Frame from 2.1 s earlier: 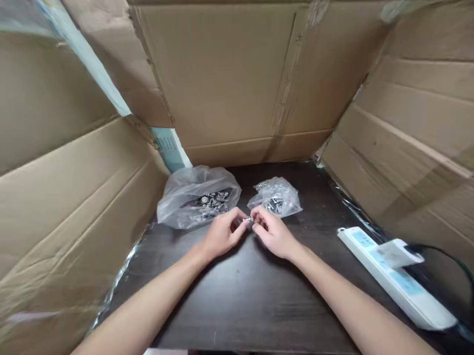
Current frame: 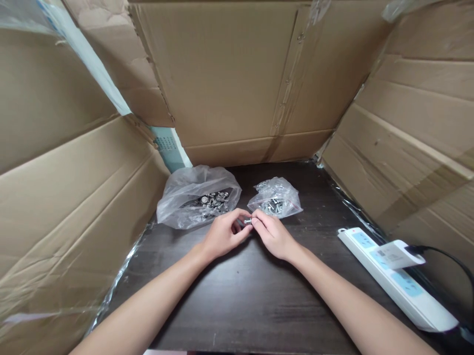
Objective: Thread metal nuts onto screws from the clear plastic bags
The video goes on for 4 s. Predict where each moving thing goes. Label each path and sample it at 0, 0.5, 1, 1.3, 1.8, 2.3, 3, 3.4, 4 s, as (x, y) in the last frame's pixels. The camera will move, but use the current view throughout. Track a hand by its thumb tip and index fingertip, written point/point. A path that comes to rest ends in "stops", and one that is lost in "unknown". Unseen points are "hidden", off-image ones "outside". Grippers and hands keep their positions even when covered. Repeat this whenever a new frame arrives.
left hand: (250, 228)/(252, 219) (249, 226)/(249, 219) (250, 227)/(252, 216) (250, 226)/(251, 220) (249, 225)/(250, 220) (250, 228)/(248, 224) (247, 229)/(246, 227) (247, 229)/(246, 227) (249, 229)/(249, 225)

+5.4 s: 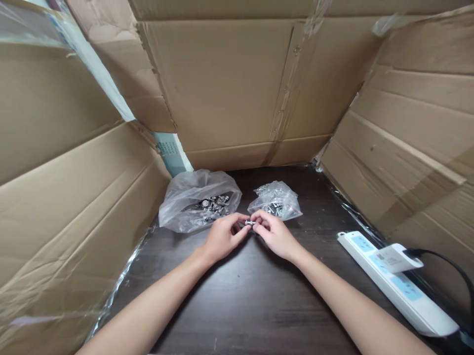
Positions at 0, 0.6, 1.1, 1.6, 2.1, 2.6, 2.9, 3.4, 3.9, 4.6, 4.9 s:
right hand: (254, 224)/(251, 223) (254, 227)/(252, 225) (254, 225)/(251, 223) (251, 217)/(259, 232) (252, 219)/(262, 233) stops

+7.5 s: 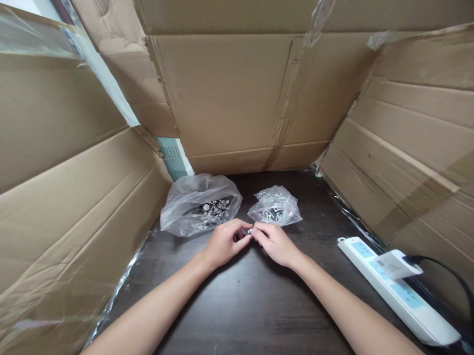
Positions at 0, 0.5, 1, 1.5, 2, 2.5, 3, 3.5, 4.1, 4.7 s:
right hand: (252, 229)/(260, 241) (252, 226)/(260, 242) (252, 230)/(257, 240) (251, 227)/(257, 239) (251, 227)/(259, 241) (251, 230)/(253, 235) (251, 228)/(256, 238) (251, 227)/(257, 239) (251, 230)/(254, 236) (253, 230)/(254, 232)

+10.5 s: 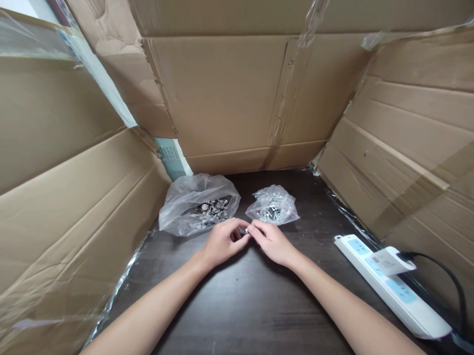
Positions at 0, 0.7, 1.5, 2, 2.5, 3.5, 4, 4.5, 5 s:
left hand: (248, 234)/(250, 230) (249, 234)/(250, 229) (249, 233)/(251, 227) (256, 248)/(250, 247) (265, 269)/(251, 266) (244, 230)/(246, 226) (250, 235)/(250, 226) stops
right hand: (248, 226)/(256, 238) (250, 224)/(257, 238) (252, 221)/(259, 234) (253, 218)/(263, 231) (254, 217)/(262, 231) (252, 218)/(259, 232) (251, 222)/(259, 235) (249, 225)/(252, 232) (251, 219)/(254, 232)

